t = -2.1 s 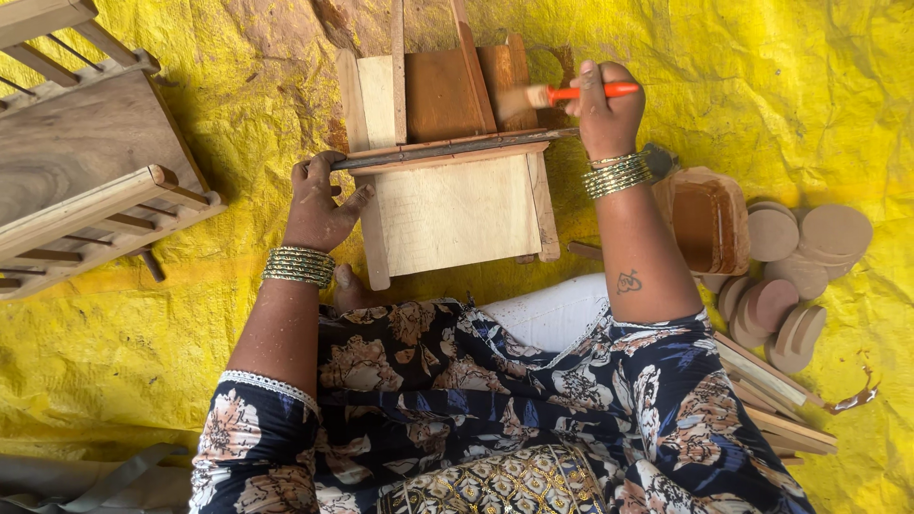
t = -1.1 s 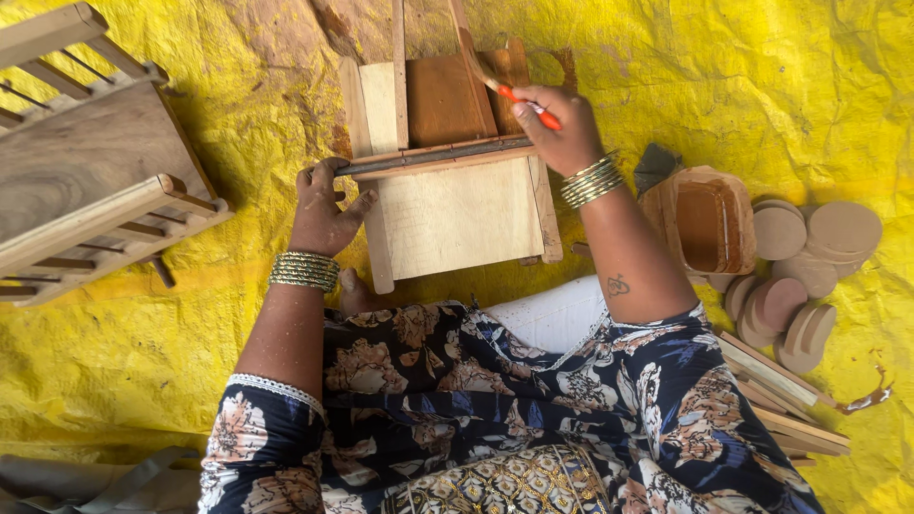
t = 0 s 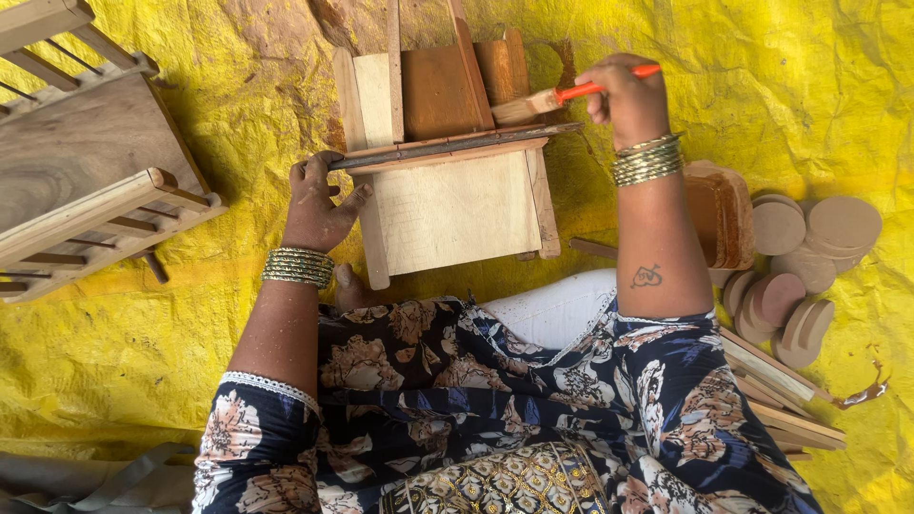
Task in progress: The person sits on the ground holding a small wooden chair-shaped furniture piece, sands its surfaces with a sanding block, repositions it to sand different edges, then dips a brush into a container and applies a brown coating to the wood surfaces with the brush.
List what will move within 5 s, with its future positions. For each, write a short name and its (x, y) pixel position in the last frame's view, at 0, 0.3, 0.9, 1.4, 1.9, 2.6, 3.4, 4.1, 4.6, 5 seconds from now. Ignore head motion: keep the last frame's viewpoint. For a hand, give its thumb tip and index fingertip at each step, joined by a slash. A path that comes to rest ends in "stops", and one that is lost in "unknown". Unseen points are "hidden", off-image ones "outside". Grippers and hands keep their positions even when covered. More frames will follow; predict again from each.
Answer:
orange-handled paintbrush: (574, 93) (579, 53) (549, 69) (576, 92) (548, 62) (533, 100) (495, 109) (491, 118) (478, 126) (533, 98)
right hand: (606, 71)/(591, 82) (585, 53)/(582, 51) (551, 86)/(550, 77) (601, 73)/(587, 86) (555, 75)/(556, 68) (540, 92)/(537, 97) (516, 107)/(512, 108) (518, 93)/(515, 109) (498, 107)/(496, 120) (537, 73)/(535, 98)

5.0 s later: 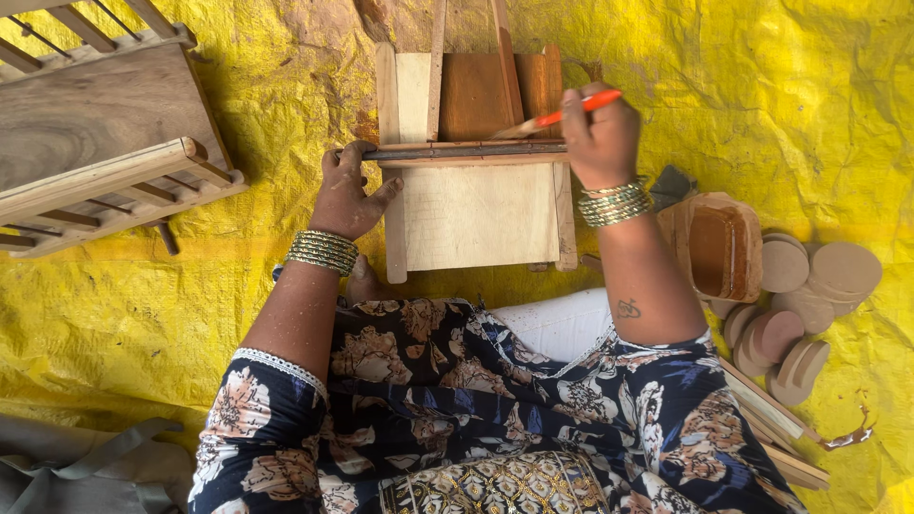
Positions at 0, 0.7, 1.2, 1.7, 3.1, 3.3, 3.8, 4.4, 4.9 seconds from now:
orange-handled paintbrush: (557, 116) (571, 99) (544, 110) (602, 109) (720, 240) (721, 239) (743, 237) (742, 185) (540, 117)
small partly stained wooden furniture piece: (474, 160) (473, 160) (473, 160) (474, 160) (474, 129) (474, 125) (482, 121) (499, 126) (503, 144)
left hand: (399, 184)/(370, 147) (398, 186)/(367, 147) (399, 186)/(368, 149) (399, 185)/(371, 148) (397, 158)/(367, 100) (397, 156)/(367, 95) (411, 158)/(366, 91) (419, 140)/(363, 110) (433, 150)/(391, 138)
right hand: (565, 92)/(559, 115) (577, 95)/(574, 103) (554, 118)/(554, 119) (624, 116)/(618, 119) (764, 229)/(744, 227) (763, 228)/(742, 227) (777, 237)/(758, 242) (794, 185)/(778, 190) (577, 110)/(568, 113)

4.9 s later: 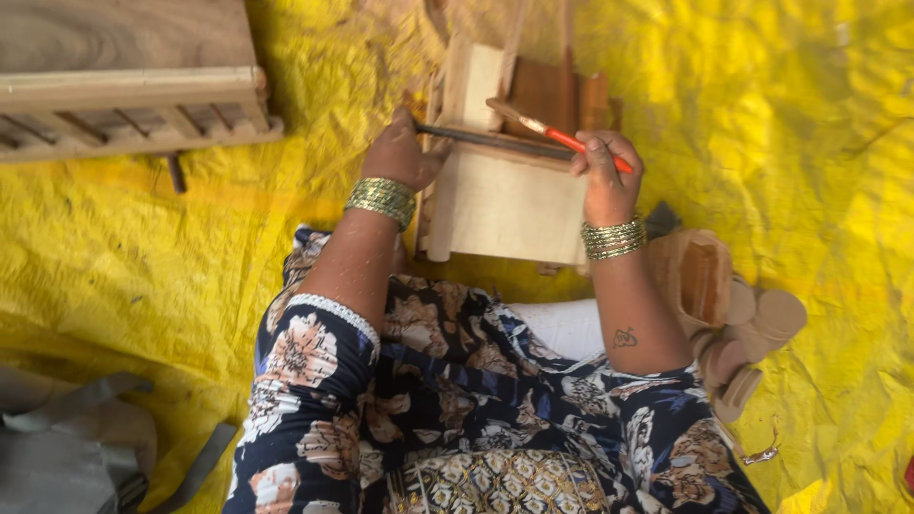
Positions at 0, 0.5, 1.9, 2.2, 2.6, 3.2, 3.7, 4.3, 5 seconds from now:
orange-handled paintbrush: (560, 137) (554, 124) (530, 108) (525, 80) (517, 78) (531, 94) (546, 141) (515, 97) (498, 112)
left hand: (451, 145)/(409, 125) (463, 156)/(417, 133) (474, 154)/(428, 131) stops
right hand: (595, 137)/(585, 139) (570, 103)/(559, 118) (516, 114)/(523, 104) (511, 73)/(529, 70) (502, 71)/(523, 77) (530, 74)/(534, 93) (548, 140)/(547, 136) (514, 117)/(514, 98) (506, 124)/(503, 116)

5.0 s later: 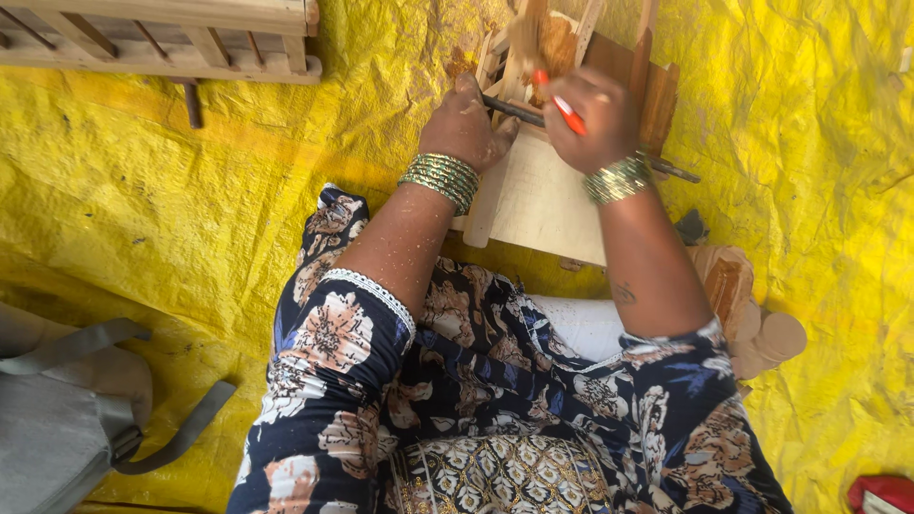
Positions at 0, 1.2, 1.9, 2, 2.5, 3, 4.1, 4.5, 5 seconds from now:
orange-handled paintbrush: (547, 86) (638, 74) (571, 101) (587, 85) (591, 94) (622, 51) (608, 128) (563, 86) (538, 84)
right hand: (554, 101)/(552, 91) (664, 50)/(648, 64) (592, 81)/(585, 90) (611, 76)/(598, 82) (614, 74)/(602, 88) (642, 31)/(635, 53) (625, 144)/(617, 129) (568, 108)/(566, 90) (535, 97)/(541, 79)

